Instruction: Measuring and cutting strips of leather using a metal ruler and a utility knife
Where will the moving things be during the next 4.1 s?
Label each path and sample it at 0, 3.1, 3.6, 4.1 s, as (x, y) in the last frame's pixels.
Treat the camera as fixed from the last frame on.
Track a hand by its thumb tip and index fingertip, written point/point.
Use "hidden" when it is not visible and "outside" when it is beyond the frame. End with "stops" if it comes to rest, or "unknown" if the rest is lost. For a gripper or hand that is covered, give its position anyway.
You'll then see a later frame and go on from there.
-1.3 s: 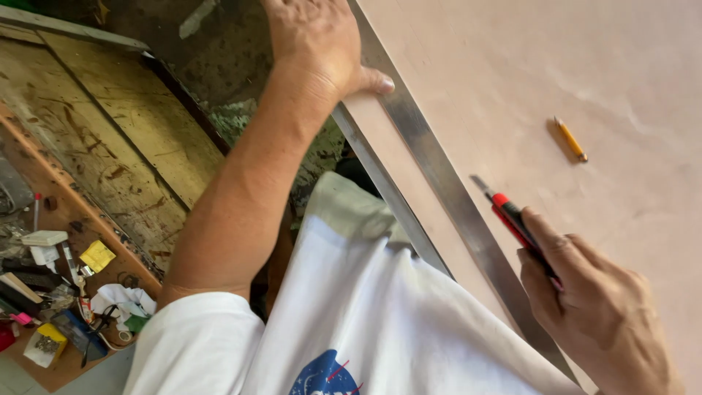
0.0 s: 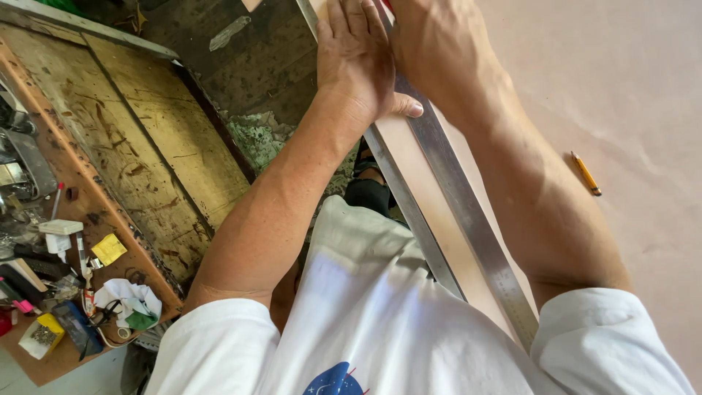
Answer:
red and black utility knife: (389, 5) (432, 92) (487, 207) (549, 256)
right hand: (413, 2)/outside (452, 132)/(441, 85) (504, 248)/(497, 203) (553, 286)/(553, 234)

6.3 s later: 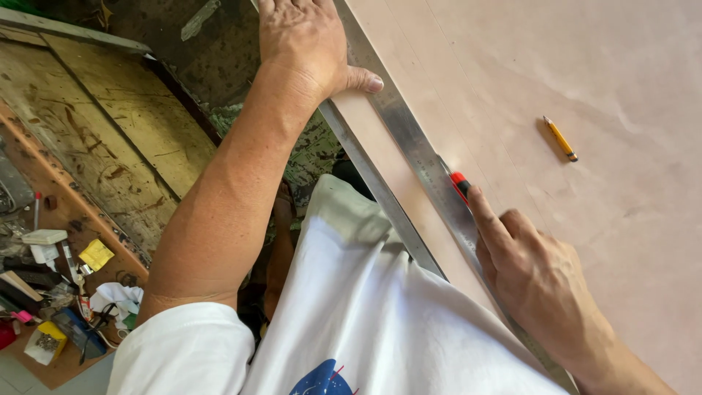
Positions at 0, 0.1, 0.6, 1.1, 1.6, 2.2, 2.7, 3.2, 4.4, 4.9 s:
red and black utility knife: (465, 192) (469, 199) (532, 260) (521, 288) (512, 279) (507, 285) stops
long metal ruler: hidden (437, 183) (431, 175) (454, 130) (453, 131) (443, 134) (442, 132) (442, 133) (444, 131) (448, 145)
right hand: (488, 239)/(475, 189) (495, 251)/(480, 199) (492, 275)/(554, 247) (534, 276)/(545, 267) (525, 267)/(536, 257) (531, 270)/(533, 258) (532, 273)/(533, 258) (509, 269)/(533, 259) stops

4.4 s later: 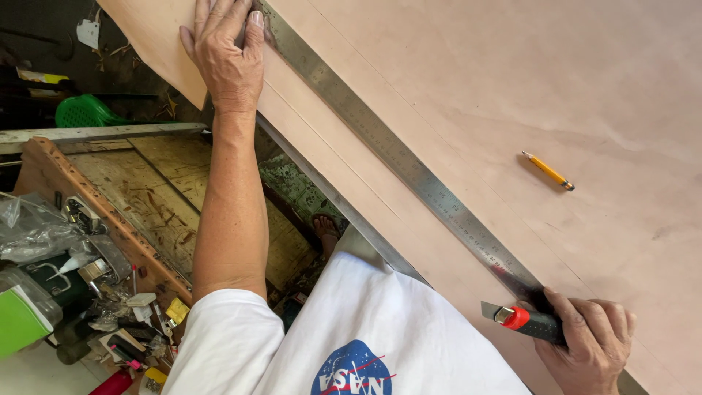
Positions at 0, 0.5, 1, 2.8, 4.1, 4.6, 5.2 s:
red and black utility knife: (529, 323) (525, 323) (523, 316) (524, 303) (286, 23) (281, 28) (309, 75)
long metal ruler: (420, 179) (428, 190) (426, 191) (431, 186) (426, 184) (421, 188) (437, 207)
left hand: (262, 13)/outside (262, 13)/(249, 36) (257, 14)/(244, 36) unknown
right hand: (523, 304)/(549, 291) (518, 305)/(550, 291) (525, 305)/(547, 293) (537, 300)/(547, 291) (299, 37)/(282, 22) (303, 29)/(295, 29) (342, 94)/(321, 77)

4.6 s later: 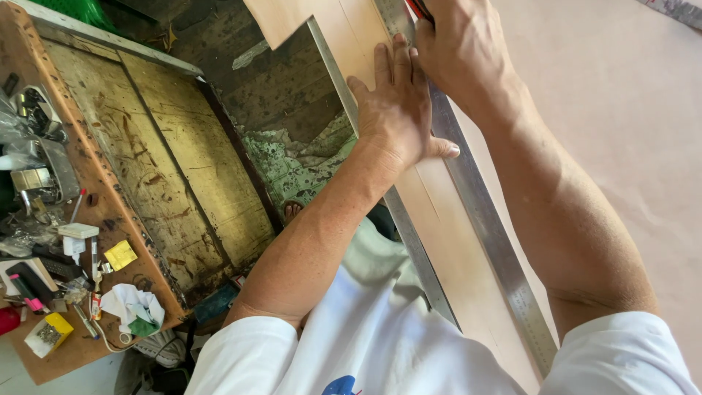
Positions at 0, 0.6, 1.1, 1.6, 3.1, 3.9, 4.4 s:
red and black utility knife: (419, 9) (439, 63) (506, 208) (538, 282) (425, 32) (519, 242) (576, 289)
long metal ruler: (478, 204) (486, 226) (496, 245) (495, 244) (488, 224) (492, 237) (495, 245)
left hand: (461, 152)/(413, 50) (459, 159)/(419, 46) (463, 155)/(410, 74) (460, 156)/(411, 80) (459, 154)/(414, 48) unknown
right hand: (439, 19)/(432, 16) (463, 92)/(447, 70) (527, 243)/(513, 203) (562, 324)/(548, 281) (454, 50)/(439, 36) (544, 281)/(527, 239) (582, 315)/(585, 264)

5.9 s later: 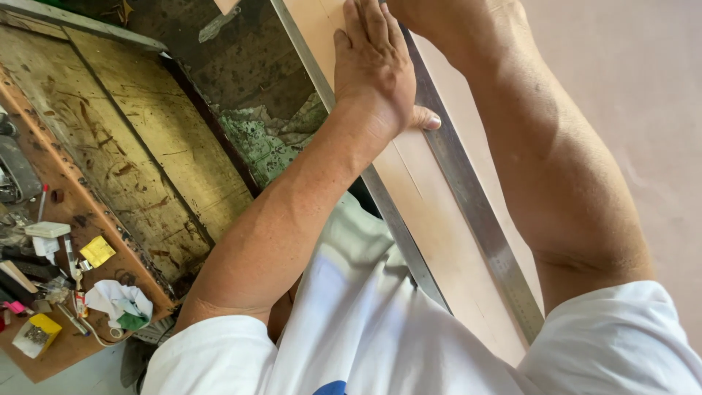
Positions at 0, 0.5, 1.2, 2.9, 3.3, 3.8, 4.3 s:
red and black utility knife: hidden (435, 76) (511, 235) hidden (425, 46) (483, 170) (523, 248)
long metal ruler: (469, 197) (474, 209) (480, 221) (472, 202) (473, 207) (479, 220) (478, 214)
left hand: (441, 129)/(384, 7) (439, 132)/(387, 8) (439, 129)/(381, 40) (439, 128)/(385, 6) (438, 131)/(387, 4) (441, 131)/(384, 23) (435, 126)/(381, 24)

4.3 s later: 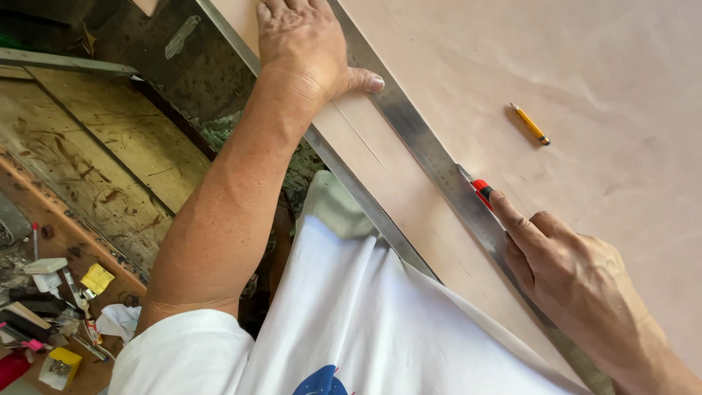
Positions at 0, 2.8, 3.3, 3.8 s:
red and black utility knife: (486, 196) (531, 265) (532, 261) (525, 265)
long metal ruler: (446, 173) (428, 131) (437, 141) (454, 139)
right hand: (521, 242)/(495, 200) (536, 250)/(559, 255) (541, 249)/(558, 252) (531, 257)/(553, 257)

